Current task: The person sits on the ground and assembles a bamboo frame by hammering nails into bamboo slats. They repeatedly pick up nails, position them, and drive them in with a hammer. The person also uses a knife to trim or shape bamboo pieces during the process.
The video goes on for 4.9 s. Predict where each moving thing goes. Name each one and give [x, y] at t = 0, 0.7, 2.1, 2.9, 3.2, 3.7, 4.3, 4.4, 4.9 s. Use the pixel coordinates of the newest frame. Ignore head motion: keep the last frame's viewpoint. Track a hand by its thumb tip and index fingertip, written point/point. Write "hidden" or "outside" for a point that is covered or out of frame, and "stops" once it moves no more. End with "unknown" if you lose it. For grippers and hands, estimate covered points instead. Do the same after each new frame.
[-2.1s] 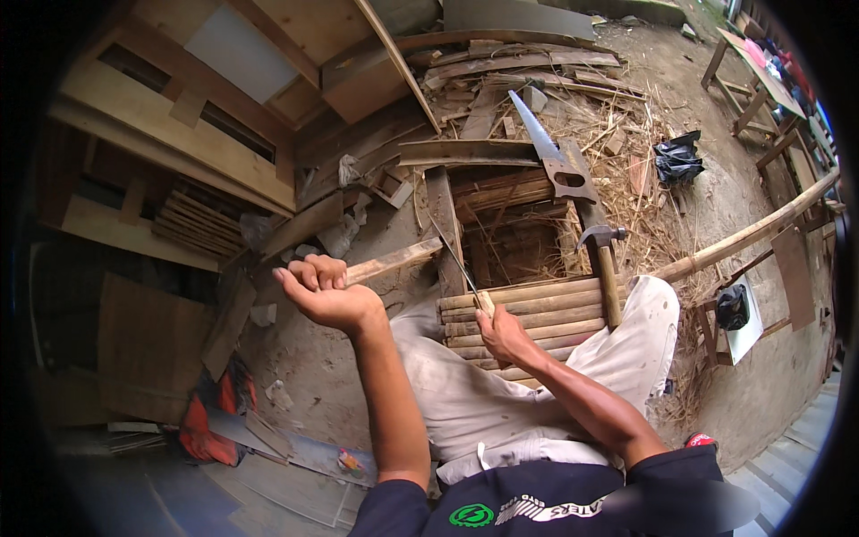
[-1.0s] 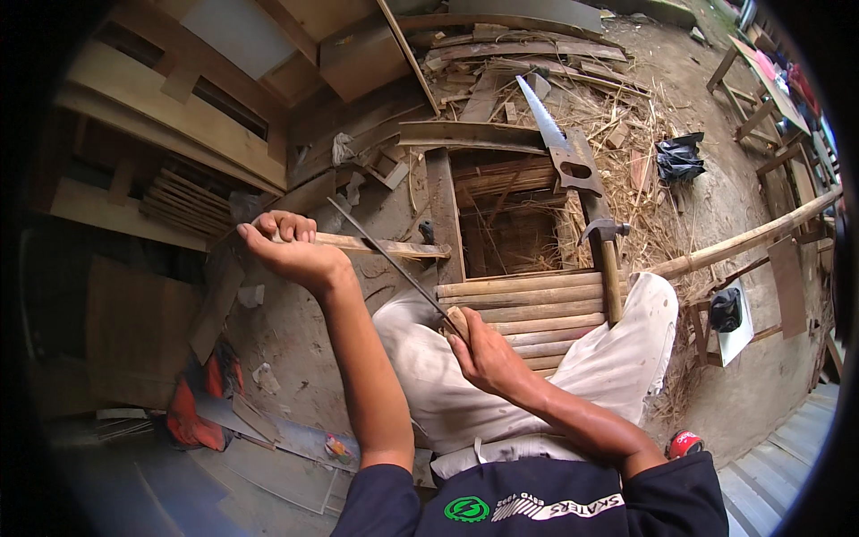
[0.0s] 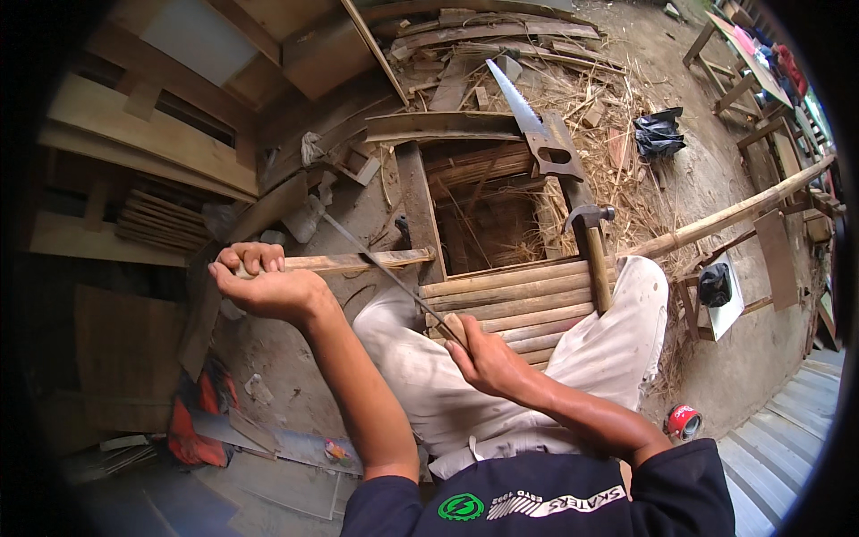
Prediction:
machete with wooden handle: [400, 283] [453, 282] [470, 296] [465, 290] [407, 275] [389, 265] [446, 273] [422, 274] [455, 277]
left hand: [209, 263]/[239, 263] [220, 284]/[248, 286] [213, 295]/[239, 306] [218, 280]/[240, 283] [222, 269]/[237, 267] [232, 285]/[248, 287] [229, 265]/[242, 267] [229, 259]/[244, 263] [224, 250]/[237, 251]
right hand: [454, 347]/[463, 328] [476, 323]/[490, 322] [471, 326]/[485, 311] [469, 333]/[485, 326] [442, 328]/[455, 308] [423, 321]/[435, 298] [464, 312]/[482, 302] [454, 326]/[468, 312] [471, 324]/[486, 319]

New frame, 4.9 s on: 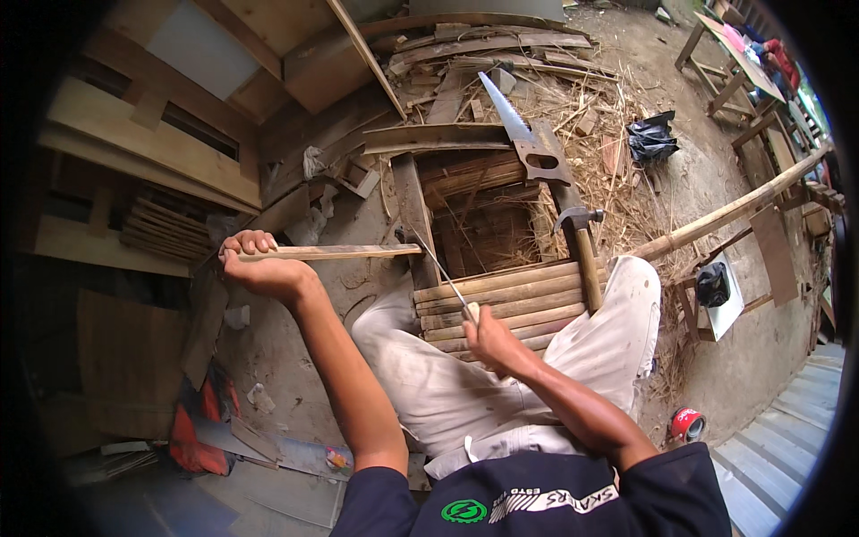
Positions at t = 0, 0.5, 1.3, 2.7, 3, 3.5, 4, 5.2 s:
flat bamboo slat: [329, 252] [344, 261] [331, 251] [417, 227] [405, 232] [440, 228] [442, 248] [463, 275]
machete with wooden handle: [448, 281] [351, 278] [451, 276] [457, 257] [463, 288] [429, 341] [451, 254] [534, 153]
left hand: [228, 246]/[240, 248] [241, 272]/[253, 273] [226, 249]/[241, 250] [449, 313]/[468, 310] [416, 307]/[442, 306] [432, 308]/[452, 290] [423, 323]/[441, 300] [419, 354]/[445, 336]
right hand: [464, 325]/[480, 321] [399, 336]/[409, 314] [469, 313]/[484, 308] [476, 341]/[484, 308] [496, 343]/[508, 307] [509, 349]/[508, 323] [506, 304]/[517, 290] [582, 196]/[584, 191]

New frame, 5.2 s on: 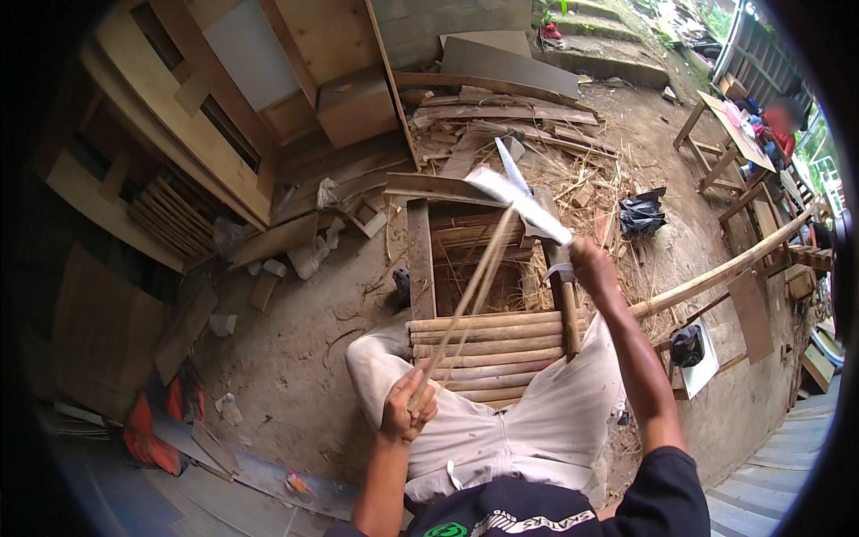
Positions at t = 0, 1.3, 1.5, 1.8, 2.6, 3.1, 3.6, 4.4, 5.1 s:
flat bamboo slat: [463, 306] [445, 249] [463, 290] [427, 266] [422, 260] [435, 258] [468, 274] [437, 264] [444, 258]
machete with wooden handle: [534, 215] [426, 334] [543, 226] [554, 269] [591, 237] [483, 272] [483, 263] [415, 327] [418, 341]
left hand: [414, 371]/[440, 359] [423, 334]/[439, 327] [423, 379]/[443, 371] [402, 354]/[420, 345] [397, 362]/[412, 347] [438, 363]/[430, 349] [442, 363]/[464, 367] [430, 341]/[443, 346] [420, 346]/[440, 361]
right hand: [571, 256]/[573, 251] [487, 331]/[493, 323] [550, 250]/[554, 252] [547, 280]/[552, 279] [579, 264]/[585, 278] [470, 310]/[472, 311] [464, 302]/[461, 307] [470, 351]/[480, 337] [483, 330]/[488, 324]

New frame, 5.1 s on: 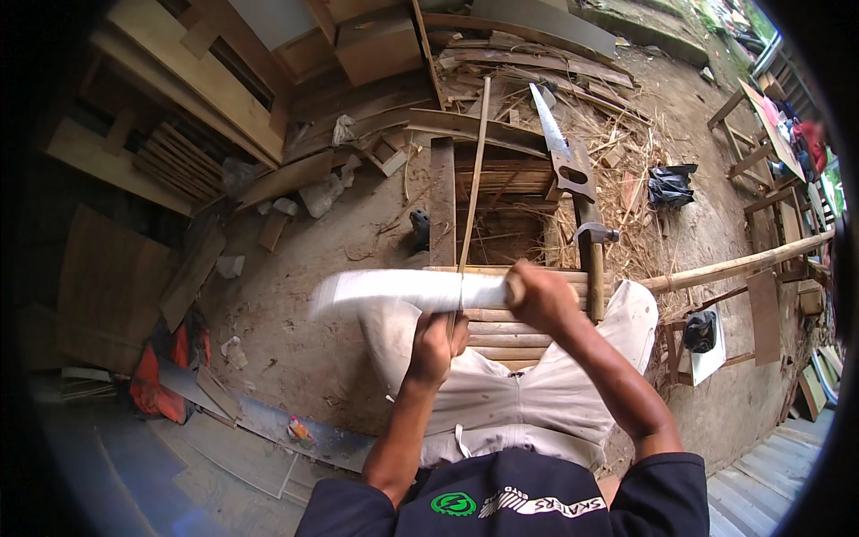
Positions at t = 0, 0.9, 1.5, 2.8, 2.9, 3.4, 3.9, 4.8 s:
flat bamboo slat: [474, 201] [503, 269] [472, 207] [444, 199] [440, 201] [431, 288] [353, 197] [366, 206]
machete with wooden handle: [436, 290] [596, 199] [440, 295] [487, 213] [473, 218] [453, 293] [500, 276] [477, 281]
left hand: [440, 298]/[461, 316] [448, 348]/[462, 368] [454, 300]/[463, 311] [469, 328]/[464, 319] [479, 333]/[470, 319] [381, 228]/[410, 211] [293, 170]/[309, 166] [298, 181]/[296, 167]
right hand: [508, 284]/[514, 278] [600, 230]/[603, 234] [509, 314]/[519, 300] [460, 268]/[462, 255] [458, 277]/[463, 263] [467, 343]/[461, 326] [492, 309]/[505, 319] [486, 306]/[495, 301]

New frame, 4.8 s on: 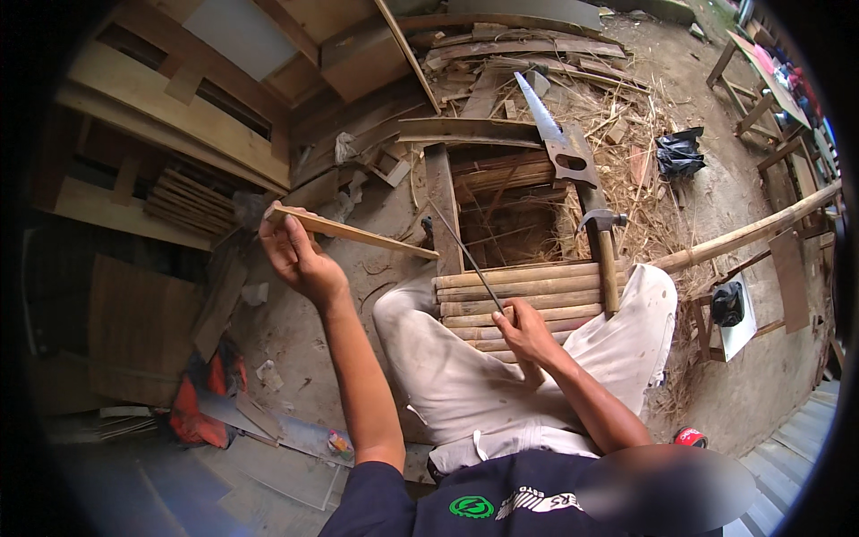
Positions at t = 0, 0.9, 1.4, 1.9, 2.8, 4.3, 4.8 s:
flat bamboo slat: [356, 235] [368, 243] [373, 245] [357, 260] [362, 239] [356, 223] [354, 225]
machete with wooden handle: [486, 286] [462, 270] [405, 260] [466, 269] [503, 303] [475, 282] [476, 273]
left hand: [286, 223]/[283, 209] [304, 258]/[290, 262] [316, 258]/[303, 263] [299, 281]/[289, 278] [242, 237]/[264, 212] [252, 210]/[286, 210] [248, 213]/[270, 190]
right hand: [497, 311]/[507, 304] [474, 312]/[480, 290] [424, 296]/[421, 264] [468, 295]/[466, 276] [501, 316]/[512, 312] [472, 305]/[487, 304] [478, 302]/[493, 305]

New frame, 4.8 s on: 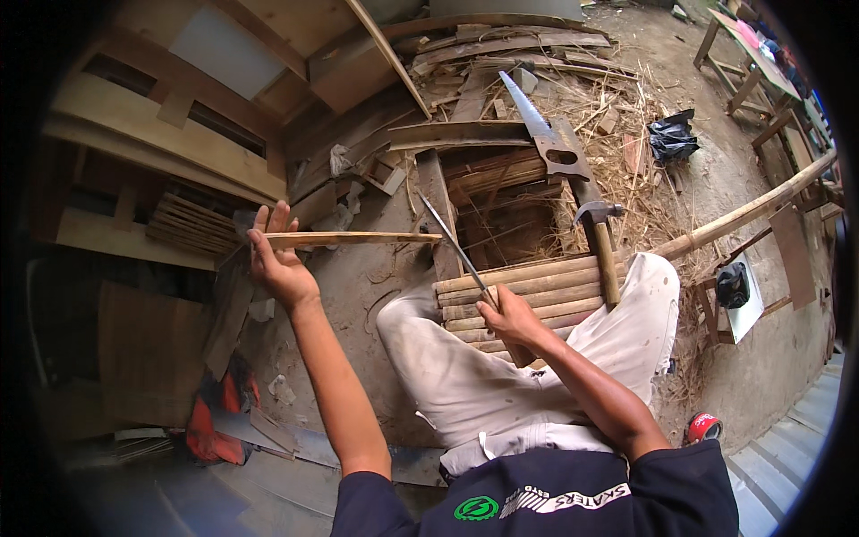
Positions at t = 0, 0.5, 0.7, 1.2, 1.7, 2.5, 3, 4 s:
flat bamboo slat: [349, 238] [356, 256] [378, 265] [383, 270] [372, 276] [355, 273] [352, 262] [369, 283]
machete with wooden handle: [475, 275] [457, 256] [416, 277] [381, 285] [403, 289] [468, 292] [470, 314] [447, 266]
left hand: [245, 234]/[265, 209] [247, 251]/[286, 255] [280, 256]/[304, 271] [279, 289]/[307, 302] [277, 304]/[305, 314] [243, 287]/[268, 292] [248, 269]/[267, 259] [281, 204]/[300, 208]
right hand: [479, 304]/[494, 306] [465, 291]/[483, 289] [442, 317]/[459, 306] [426, 337]/[442, 323] [445, 319]/[456, 304] [475, 326]/[492, 324] [472, 333]/[487, 326] [449, 355]/[458, 319]

